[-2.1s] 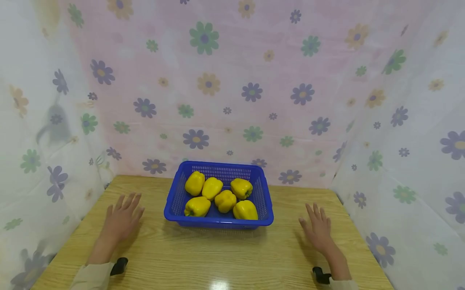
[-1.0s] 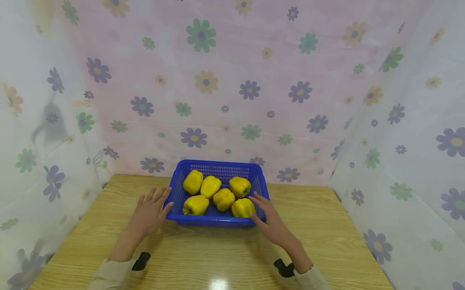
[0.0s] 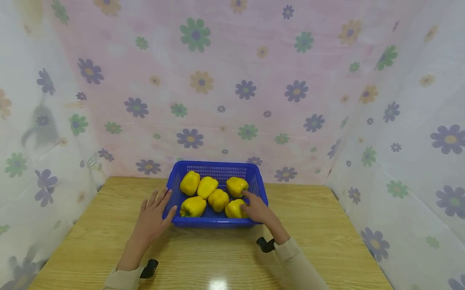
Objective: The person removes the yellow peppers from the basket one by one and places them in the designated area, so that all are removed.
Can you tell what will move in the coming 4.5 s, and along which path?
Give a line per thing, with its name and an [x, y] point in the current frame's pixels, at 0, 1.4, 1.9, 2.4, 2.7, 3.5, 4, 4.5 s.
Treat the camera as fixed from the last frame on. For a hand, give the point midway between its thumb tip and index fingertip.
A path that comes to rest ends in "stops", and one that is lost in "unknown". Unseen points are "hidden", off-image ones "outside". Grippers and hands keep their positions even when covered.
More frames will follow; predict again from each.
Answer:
yellow bell pepper: [235, 209] [232, 208] [232, 208] [233, 207] [234, 206] [234, 200] stops
right hand: [245, 199] [235, 206] [235, 205] [236, 203] [236, 202] [236, 195] stops

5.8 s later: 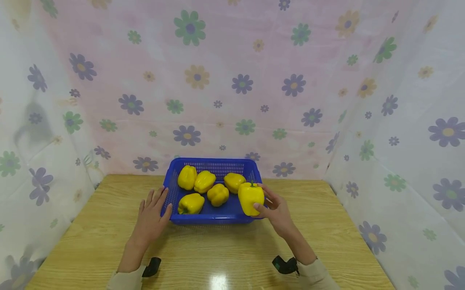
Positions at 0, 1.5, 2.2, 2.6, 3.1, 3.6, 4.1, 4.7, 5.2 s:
yellow bell pepper: [251, 199] [276, 192] [271, 190] [271, 187] [270, 186] stops
right hand: [260, 194] [286, 187] [277, 185] [276, 182] [274, 181] [276, 181] [278, 180] [284, 174] [278, 167]

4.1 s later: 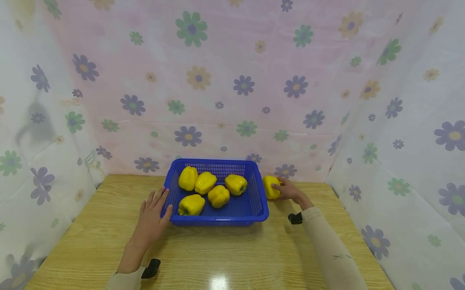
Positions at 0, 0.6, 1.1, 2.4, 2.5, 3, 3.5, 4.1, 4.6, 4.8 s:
yellow bell pepper: [235, 184] [235, 184] [235, 184] [235, 184] [235, 184] [235, 186] [236, 193] [237, 194] [239, 203] [239, 204]
right hand: [279, 182] [285, 176] [279, 169] [242, 174] [242, 175] [241, 179] [246, 187] [242, 186] [243, 193] [239, 196]

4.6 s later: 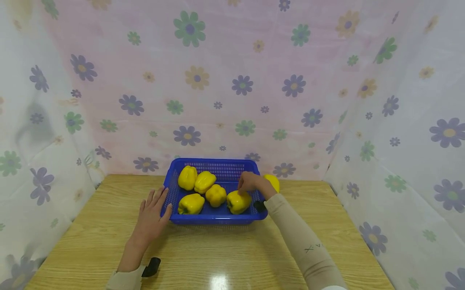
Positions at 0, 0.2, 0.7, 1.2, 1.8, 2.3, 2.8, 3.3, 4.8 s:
yellow bell pepper: [238, 201] [238, 202] [240, 206] [238, 206] [237, 202] [237, 196] [240, 190] [239, 189] [259, 196]
right hand: [242, 192] [238, 194] [239, 203] [236, 205] [235, 199] [236, 192] [241, 184] [241, 184] [269, 192]

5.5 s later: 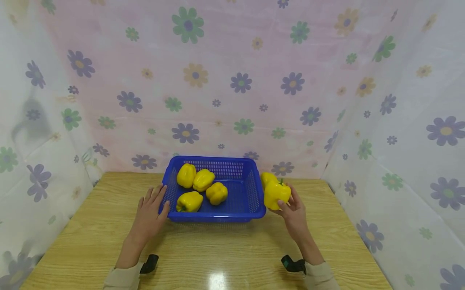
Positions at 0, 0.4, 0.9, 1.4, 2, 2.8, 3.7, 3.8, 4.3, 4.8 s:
yellow bell pepper: [277, 196] [284, 199] [285, 199] [289, 195] [288, 187] [286, 184] stops
right hand: [287, 192] [294, 195] [295, 195] [298, 190] [296, 181] [293, 179] [293, 178] [293, 178] [297, 178] [292, 172]

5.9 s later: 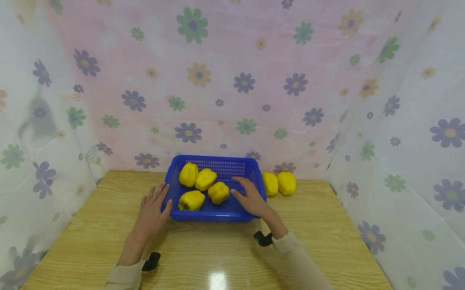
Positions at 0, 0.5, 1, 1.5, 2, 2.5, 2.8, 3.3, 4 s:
yellow bell pepper: [219, 193] [219, 193] [221, 197] [223, 204] [223, 204] stops
right hand: [235, 185] [222, 189] [226, 191] [224, 197] [224, 197] [224, 198] [226, 196] [225, 198] [225, 194]

